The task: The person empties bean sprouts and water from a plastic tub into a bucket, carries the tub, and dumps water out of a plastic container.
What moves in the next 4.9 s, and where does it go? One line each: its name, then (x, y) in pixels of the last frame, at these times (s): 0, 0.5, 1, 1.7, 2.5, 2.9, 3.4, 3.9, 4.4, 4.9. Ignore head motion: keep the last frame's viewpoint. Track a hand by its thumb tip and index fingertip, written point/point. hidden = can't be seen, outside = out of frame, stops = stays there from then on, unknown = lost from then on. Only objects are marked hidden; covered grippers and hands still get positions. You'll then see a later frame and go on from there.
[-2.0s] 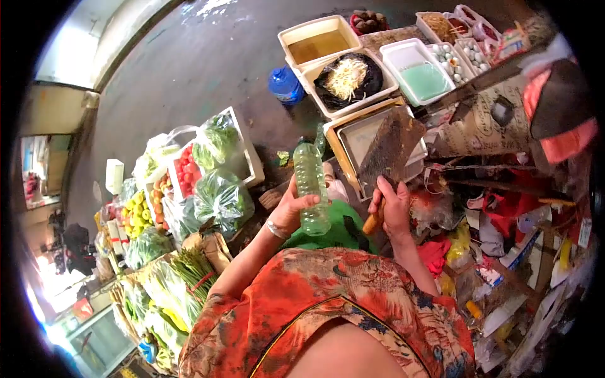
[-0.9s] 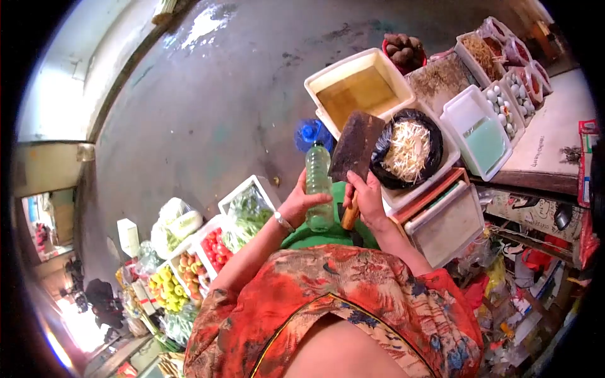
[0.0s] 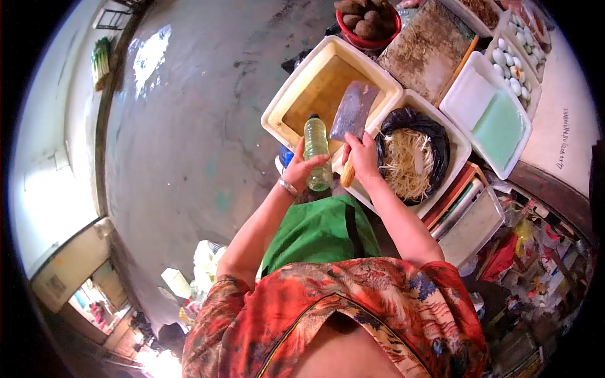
clear plastic bottle with dark cap: (317, 152) (312, 132) (312, 128) (312, 126) (314, 128) (312, 130) (310, 114) (308, 112) (314, 109) (318, 120)
cleaver with wooden handle: (353, 118) (342, 110) (336, 109) (338, 115) (335, 106) (343, 103) (392, 84) (414, 76) (418, 81) (418, 81)
left hand: (326, 158)/(312, 135) (317, 137)/(302, 121) (318, 131)/(304, 116) (319, 132)/(305, 114) (317, 129)/(308, 119) (316, 131)/(308, 120) (313, 132)/(304, 109) (308, 134)/(302, 108) (315, 133)/(308, 104) (320, 131)/(301, 106)
right hand: (348, 134)/(347, 138) (337, 122)/(336, 127) (329, 122)/(330, 126) (332, 126)/(331, 130) (332, 117)/(335, 121) (336, 115)/(336, 119) (385, 96)/(386, 101) (416, 79)/(417, 83) (327, 115)/(329, 117) (329, 112)/(324, 113)

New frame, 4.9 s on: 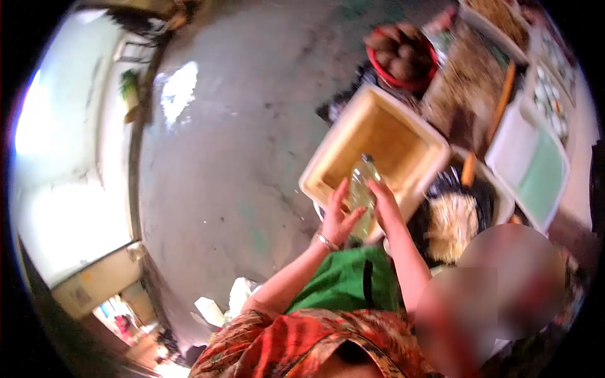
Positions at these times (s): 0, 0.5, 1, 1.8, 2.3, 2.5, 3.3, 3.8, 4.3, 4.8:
clear plastic bottle with dark cap: (363, 194) (364, 203) (360, 200) (366, 199) (368, 198) (368, 200) (365, 210) (364, 215) (361, 215) (357, 213)
left hand: (365, 210)/(345, 181) (356, 190)/(360, 191) (357, 185)/(355, 188) (360, 188)/(363, 189) (365, 194)/(360, 185) (366, 199)/(358, 185) (356, 203)/(355, 196) (350, 203)/(354, 203) (349, 205)/(352, 204) (349, 213)/(342, 196)
right hand: (373, 183)/(368, 181) (371, 180)/(366, 189) (370, 177)/(370, 186) (375, 179)/(377, 186) (381, 180)/(383, 186) (381, 184)/(382, 182) (374, 185)/(377, 189) stops

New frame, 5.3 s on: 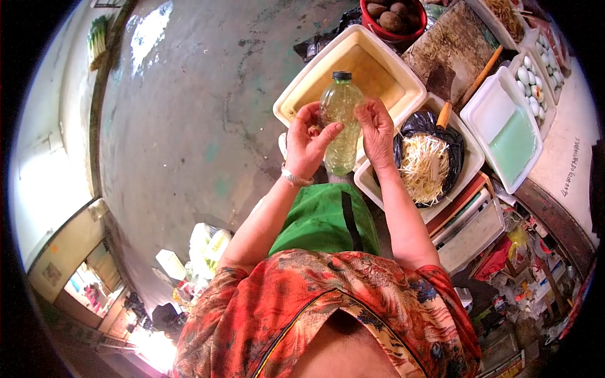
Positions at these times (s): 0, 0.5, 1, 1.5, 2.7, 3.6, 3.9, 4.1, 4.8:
clear plastic bottle with dark cap: (341, 123) (345, 123) (267, 143) (218, 138) (160, 45) outside outside hidden hidden
stained white rectangular plastic tub: (351, 95) (351, 95) (351, 95) (342, 96) outside outside outside outside outside
left hand: (339, 127)/(326, 106) (347, 139)/(323, 105) (275, 163)/(264, 142) (215, 158)/(214, 137) (149, 52)/(162, 42) outside outside outside unknown
right hand: (358, 108)/(358, 107) (362, 111)/(358, 108) (338, 152)/(336, 143) (312, 160)/(309, 164) (337, 58)/(334, 61) outside outside outside unknown

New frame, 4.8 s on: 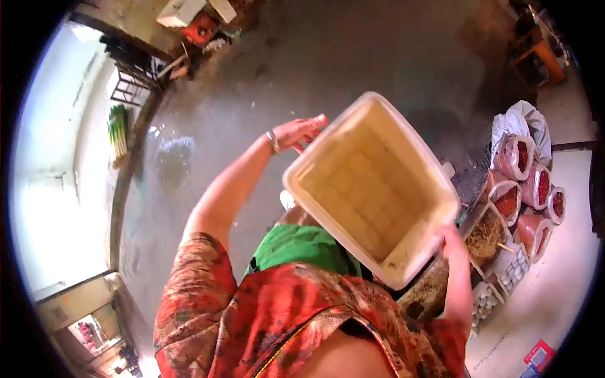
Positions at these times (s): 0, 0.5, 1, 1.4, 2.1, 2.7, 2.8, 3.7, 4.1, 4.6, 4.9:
stained white rectangular plastic tub: (372, 189) (295, 171) (212, 134) (192, 121) (183, 67) (141, 81) (137, 84) (139, 73) (139, 74) (134, 77) (141, 70)
left hand: (322, 118)/(327, 127) (236, 164)/(245, 157) (191, 176)/(201, 166) (184, 162)/(185, 157) (161, 129)/(167, 130) (144, 127)/(147, 130) (141, 122)/(145, 125) (148, 87)/(151, 92) (149, 91)/(152, 95) (147, 93)/(150, 96) (145, 94)/(148, 98)
right hand: (439, 228)/(438, 218) (367, 143)/(362, 141) (257, 105)/(282, 83) (214, 133)/(224, 119) (197, 53)/(195, 50) (156, 69)/(156, 67) (152, 72)/(152, 70) (151, 58)/(150, 59) (152, 61)/(152, 61) (147, 64)/(147, 64) (150, 54)/(150, 56)

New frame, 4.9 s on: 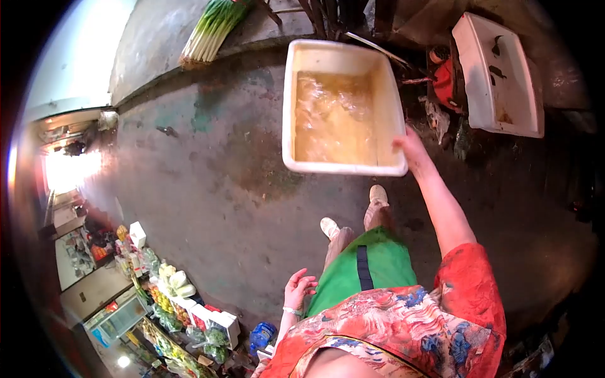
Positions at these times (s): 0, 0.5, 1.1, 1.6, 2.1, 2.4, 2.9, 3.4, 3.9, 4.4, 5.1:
stained white rectangular plastic tub: (342, 111) (330, 116) (410, 45) (420, 72) (315, 204) (278, 243) (239, 255) (217, 249) (207, 291) (243, 321) (224, 343)
left hand: (306, 279)/(305, 270) (312, 274)/(311, 266) (327, 274)/(322, 265) (330, 271)/(327, 262) (284, 279)/(290, 272) (252, 305)/(261, 294) (242, 319)/(234, 307) (231, 323)/(208, 311) (237, 330)/(213, 329) (268, 352)/(267, 347) (247, 363)/(243, 360)
right hand: (393, 141)/(388, 126) (379, 146)/(376, 131) (418, 85)/(409, 77) (422, 122)/(412, 113) (359, 226)/(354, 213) (315, 259)/(312, 244) (264, 263)/(263, 244) (168, 232)/(135, 216) (170, 257)/(152, 249) (209, 248)/(210, 244) (195, 298)/(205, 297)

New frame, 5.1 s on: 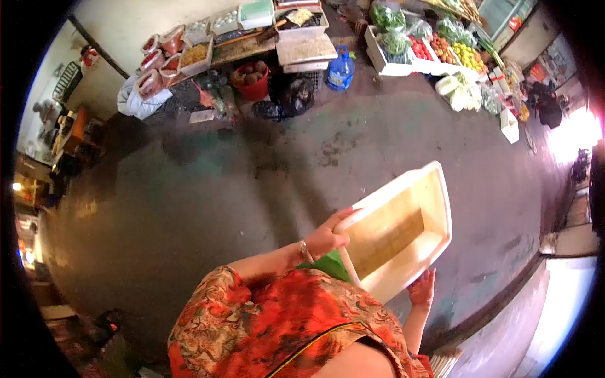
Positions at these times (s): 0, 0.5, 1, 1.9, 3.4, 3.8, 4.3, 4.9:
stained white rectangular plastic tub: (392, 233) (392, 153) (337, 81) (306, 46) stops
left hand: (345, 239)/(355, 213) (352, 141)/(348, 121) (256, 140)/(256, 136) (255, 127)/(252, 133) (281, 80)/(283, 81) (356, 86)/(361, 84) (423, 69)/(420, 71) (479, 88)/(473, 87)
right hand: (434, 271)/(423, 263) (426, 164)/(419, 160) (362, 95)/(361, 99) (318, 50)/(318, 52) (373, 115)/(373, 119) (429, 120)/(429, 124) (454, 100)/(453, 103) (491, 160)/(489, 161)

